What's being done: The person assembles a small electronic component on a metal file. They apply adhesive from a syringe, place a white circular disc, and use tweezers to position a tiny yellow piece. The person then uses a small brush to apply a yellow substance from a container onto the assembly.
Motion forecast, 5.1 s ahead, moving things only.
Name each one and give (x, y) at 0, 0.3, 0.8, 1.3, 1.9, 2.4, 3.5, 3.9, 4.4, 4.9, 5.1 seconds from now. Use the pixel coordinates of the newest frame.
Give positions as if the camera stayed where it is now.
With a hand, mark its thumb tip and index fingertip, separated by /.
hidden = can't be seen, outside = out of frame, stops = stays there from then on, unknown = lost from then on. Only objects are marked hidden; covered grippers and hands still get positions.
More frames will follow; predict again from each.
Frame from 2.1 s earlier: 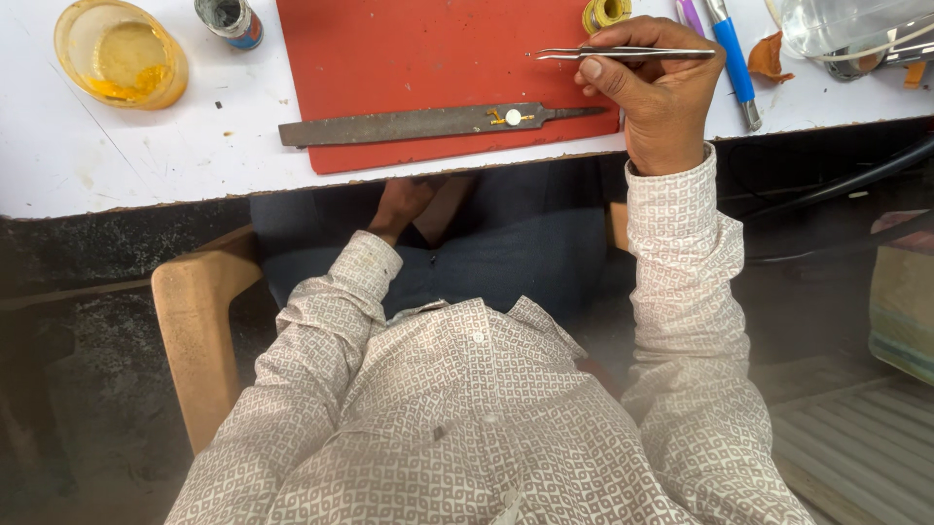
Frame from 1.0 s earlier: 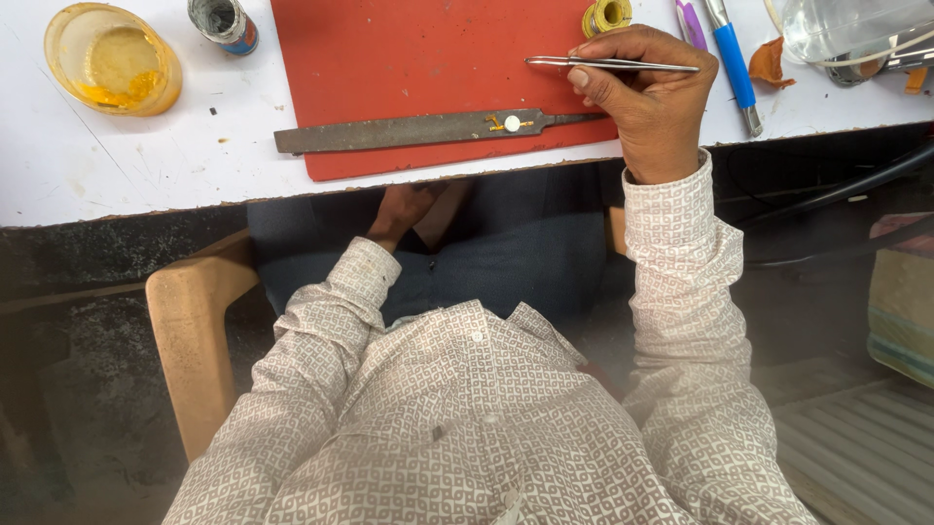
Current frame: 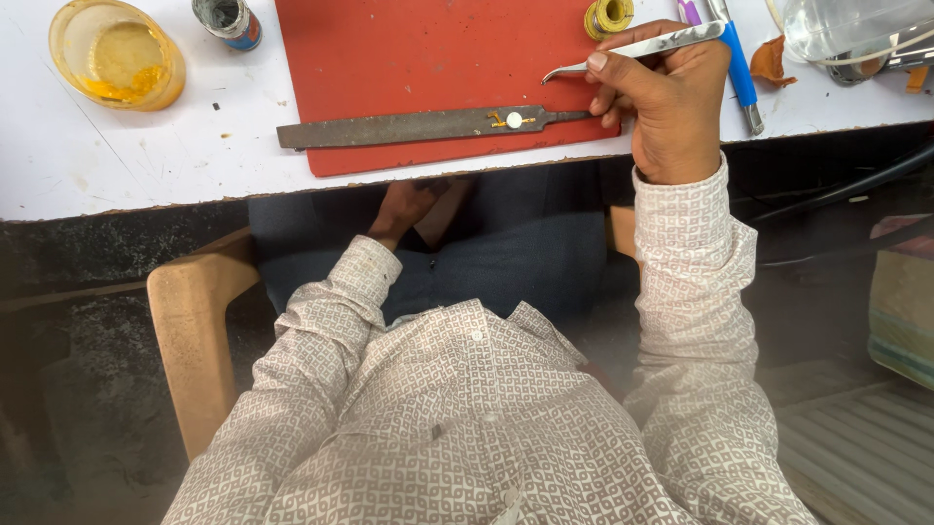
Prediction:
curved steel tweezers: (636, 50) (649, 46) (639, 91) (626, 101) (625, 102) (623, 114) (629, 104) (623, 104) (621, 104) (621, 102) (631, 93)
left hand: (463, 175)/(454, 152) (463, 176)/(453, 151) (465, 172)/(459, 148) (465, 172)/(458, 146) (465, 174)/(455, 151) (466, 172)/(457, 146) (499, 124)/(473, 130) (527, 70)/(502, 85) (528, 79)/(499, 84) stops
right hand: (597, 59)/(604, 52) (609, 50)/(618, 40) (592, 88)/(606, 78) (587, 91)/(596, 83) (584, 90)/(594, 83) (583, 103)/(592, 93) (588, 97)/(601, 87) (582, 96)/(597, 85) (581, 93)/(595, 85) (582, 93)/(596, 85) (589, 88)/(604, 75)

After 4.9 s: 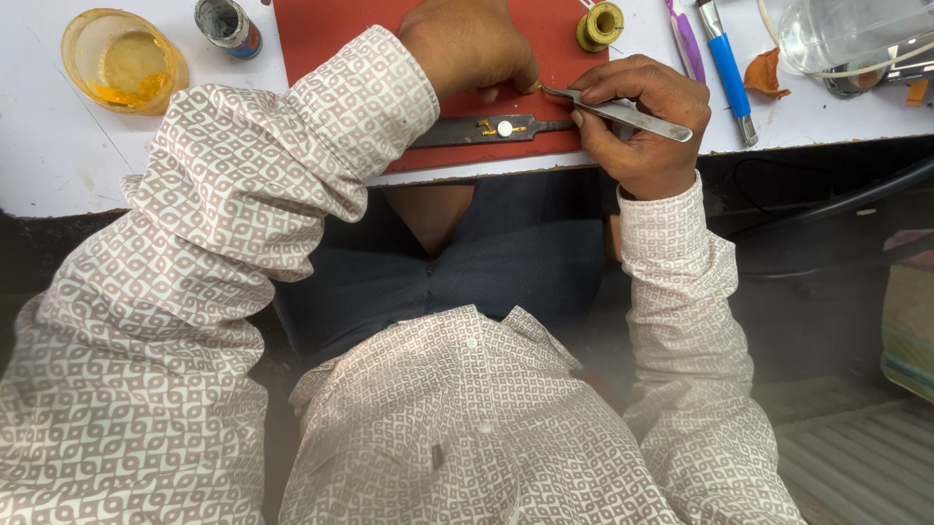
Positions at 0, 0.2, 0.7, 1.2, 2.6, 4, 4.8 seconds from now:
curved steel tweezers: (617, 112) (627, 103) (622, 91) (628, 92) (628, 101) stops
left hand: (524, 89)/(497, 89) (524, 89)/(498, 88) (526, 90)/(497, 86) (525, 91)/(497, 88) (460, 180)/(457, 183) stops
right hand: (579, 103)/(592, 95) (586, 98)/(600, 85) (582, 88)/(594, 74) (585, 91)/(597, 77) (586, 103)/(604, 87) (589, 108)/(605, 94) (589, 104)/(609, 87)

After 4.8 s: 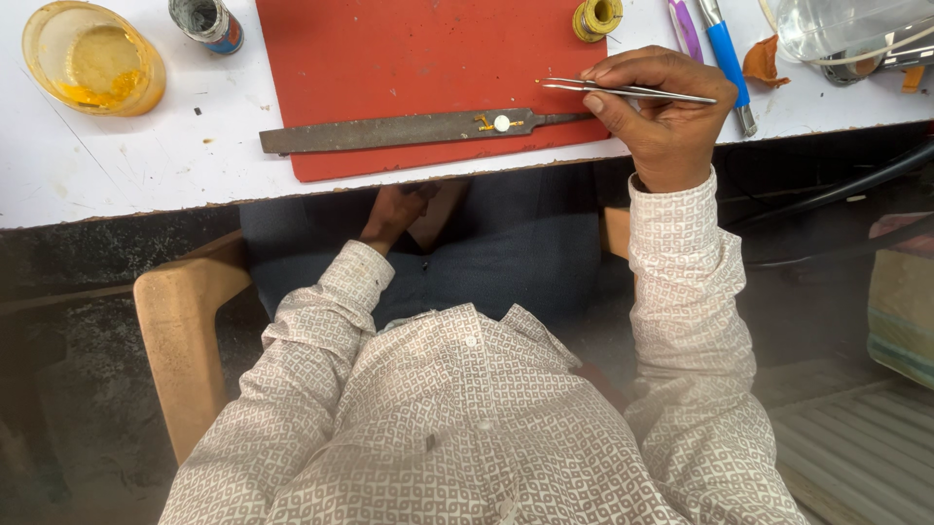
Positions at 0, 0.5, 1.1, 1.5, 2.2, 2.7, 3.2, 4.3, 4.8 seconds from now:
curved steel tweezers: (629, 92) (624, 91) (623, 91) (623, 91) (614, 120) (615, 119) (613, 119) (654, 104) (585, 186)
tiny yellow piece: (537, 82) (537, 82) (537, 82) (534, 82) (521, 121) (521, 120) (521, 120) hidden hidden
left hand: (449, 175)/(447, 173) (452, 174)/(446, 173) (452, 176)/(446, 175) (452, 176)/(446, 176) (454, 173)/(447, 170) (454, 174)/(445, 172) (454, 174)/(448, 175) (466, 251)/(455, 243) (347, 132)/(336, 138)
right hand: (586, 92)/(606, 74) (580, 92)/(599, 75) (577, 91)/(594, 76) (578, 92)/(595, 77) (571, 125)/(587, 108) (572, 124)/(588, 108) (570, 127)/(587, 107) (611, 107)/(625, 82) (554, 169)/(570, 163)

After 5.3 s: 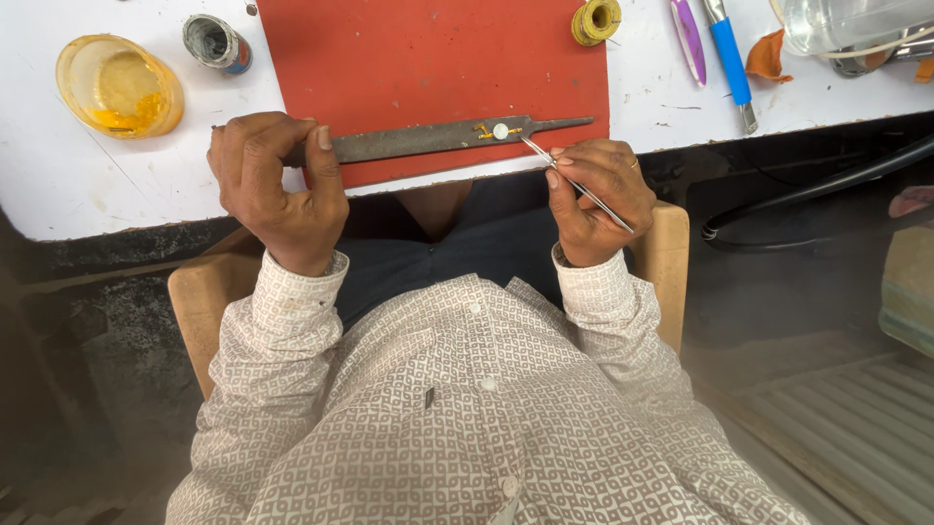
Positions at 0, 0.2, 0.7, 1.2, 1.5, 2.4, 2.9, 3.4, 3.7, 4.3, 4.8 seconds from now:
curved steel tweezers: (578, 185) (577, 186) (577, 183) (580, 183) (579, 183) (581, 181) (579, 181) (601, 149) stops
right hand: (548, 167)/(562, 167) (547, 167)/(561, 165) (547, 165)/(560, 163) (550, 166)/(564, 164) (549, 168)/(563, 164) (551, 164)/(566, 162) (549, 163)/(564, 162) (562, 139)/(576, 130) stops

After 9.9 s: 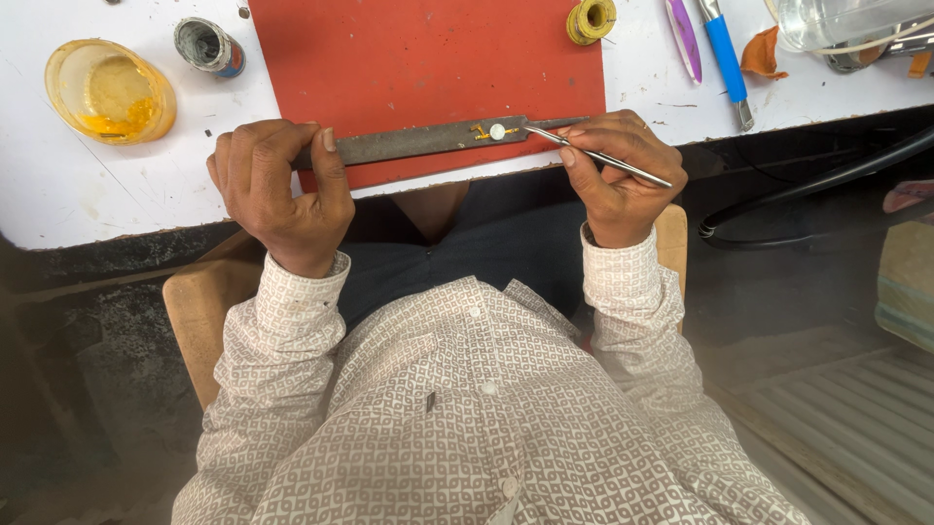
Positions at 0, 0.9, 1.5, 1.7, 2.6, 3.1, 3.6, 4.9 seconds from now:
curved steel tweezers: (598, 156) (593, 154) (593, 155) (593, 155) (595, 159) (595, 160) (595, 159) (699, 74)
right hand: (559, 144)/(574, 137) (554, 148)/(567, 135) (554, 147)/(566, 135) (556, 148)/(567, 136) (558, 149)/(570, 139) (556, 150)/(570, 140) (555, 150)/(570, 138) (669, 60)/(690, 45)

